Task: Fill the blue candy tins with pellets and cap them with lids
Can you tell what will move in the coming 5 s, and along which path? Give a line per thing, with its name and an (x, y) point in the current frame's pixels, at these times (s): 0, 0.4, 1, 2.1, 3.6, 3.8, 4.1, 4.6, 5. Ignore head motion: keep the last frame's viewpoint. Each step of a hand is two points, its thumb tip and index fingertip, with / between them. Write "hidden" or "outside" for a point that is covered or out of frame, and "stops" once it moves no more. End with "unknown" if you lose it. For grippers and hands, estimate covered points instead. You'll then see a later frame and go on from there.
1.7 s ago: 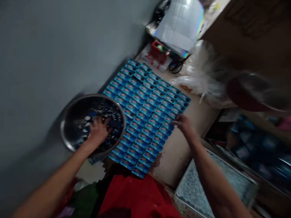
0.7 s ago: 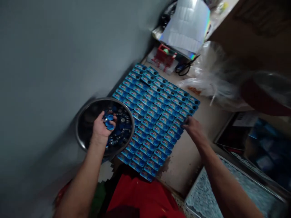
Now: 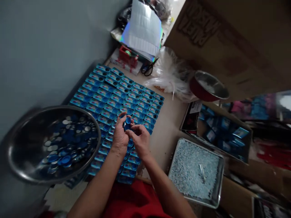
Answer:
handful of blue lids: (127, 124) (137, 121) (142, 119) (146, 116) (153, 110) (155, 108) (152, 102) (150, 102) (149, 102)
left hand: (127, 116)/(125, 113) (138, 115)/(137, 113) (144, 114)/(143, 111) (153, 112)/(150, 113) (159, 110)/(156, 110) (161, 107)/(159, 106) (156, 103)/(156, 100) (158, 101)/(154, 101) (152, 96)/(154, 96)
right hand: (125, 130)/(128, 128) (158, 120)/(155, 118) (154, 114)/(154, 113) (158, 111)/(159, 109) (158, 110)/(155, 107) (163, 105)/(161, 102) (163, 103)/(163, 101) (157, 102)/(155, 101) (164, 98)/(163, 97)

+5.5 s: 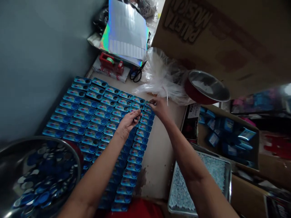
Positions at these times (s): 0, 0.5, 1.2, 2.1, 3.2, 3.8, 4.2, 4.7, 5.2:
handful of blue lids: (136, 119) (131, 115) (130, 128) (131, 132) (123, 121) (128, 125) (124, 121) (124, 127) (112, 123)
left hand: (142, 111)/(140, 112) (133, 106)/(136, 106) (130, 115)/(135, 118) (135, 126)/(138, 124) (125, 116)/(125, 115) (130, 116)/(131, 116) (117, 111)/(125, 110) (122, 116)/(127, 115) (109, 113)/(114, 112)
right hand: (150, 107)/(148, 104) (143, 101)/(142, 100) (133, 126)/(129, 124) (135, 128)/(134, 126) (143, 106)/(143, 104) (141, 113)/(139, 111) (141, 111)/(142, 109) (128, 127)/(123, 125) (128, 108)/(129, 107)

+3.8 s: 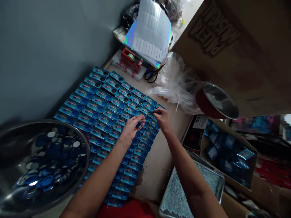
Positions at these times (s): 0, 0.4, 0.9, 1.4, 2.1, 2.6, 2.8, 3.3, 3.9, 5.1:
handful of blue lids: (139, 124) (135, 119) (134, 125) (124, 120) (128, 124) hidden hidden hidden hidden hidden
left hand: (142, 116)/(143, 116) (131, 108)/(138, 109) (134, 114)/(139, 114) (123, 109)/(127, 109) (129, 118)/(128, 114) (138, 104)/(137, 104) (141, 104)/(140, 104) (136, 102)/(134, 99) (134, 97)/(134, 93) (70, 149)/(67, 138)
right hand: (152, 114)/(150, 112) (151, 113)/(152, 110) (139, 126)/(134, 123) (140, 107)/(140, 106) (132, 123)/(129, 121) (138, 107)/(138, 108) (137, 108)/(138, 109) (145, 103)/(144, 101) (142, 103)/(144, 99) (142, 96)/(146, 94)

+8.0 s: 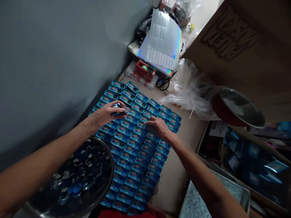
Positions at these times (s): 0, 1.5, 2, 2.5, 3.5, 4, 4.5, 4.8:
handful of blue lids: (120, 110) (125, 107) (125, 108) (121, 108) (116, 100) (113, 102) (112, 103) (111, 105)
left hand: (125, 109)/(124, 107) (129, 102)/(132, 104) (129, 104)/(133, 105) (126, 103)/(128, 103) (120, 95)/(119, 92) (117, 94)/(116, 93) unknown
right hand: (148, 127)/(145, 128) (144, 109)/(143, 107) (138, 109)/(137, 106) (136, 101)/(134, 97) (123, 94)/(122, 92) (134, 97)/(133, 95) (121, 98)/(119, 96) (130, 102)/(129, 101)

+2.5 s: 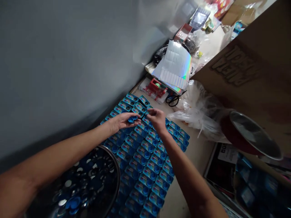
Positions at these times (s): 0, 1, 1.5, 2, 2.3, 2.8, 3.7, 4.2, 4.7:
handful of blue lids: (133, 119) (130, 111) (127, 113) (125, 114) (124, 115) (124, 114) (121, 109) hidden hidden
left hand: (138, 115)/(140, 116) (134, 107)/(134, 105) (131, 105)/(130, 104) unknown
right hand: (148, 114)/(146, 110) (137, 106)/(136, 105) (145, 109)/(145, 108) (136, 110)/(133, 108) (141, 114)/(140, 113) (136, 111)/(136, 110) (136, 102)/(134, 100) (137, 99)/(138, 95) (132, 103)/(129, 101)

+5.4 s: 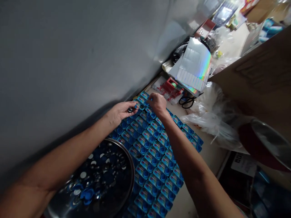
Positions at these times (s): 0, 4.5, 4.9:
holographic sticker sheet: (193, 65) (204, 173) (171, 182)
right hand: (148, 102)/(148, 100) (184, 160)/(181, 126) (187, 170)/(179, 155)

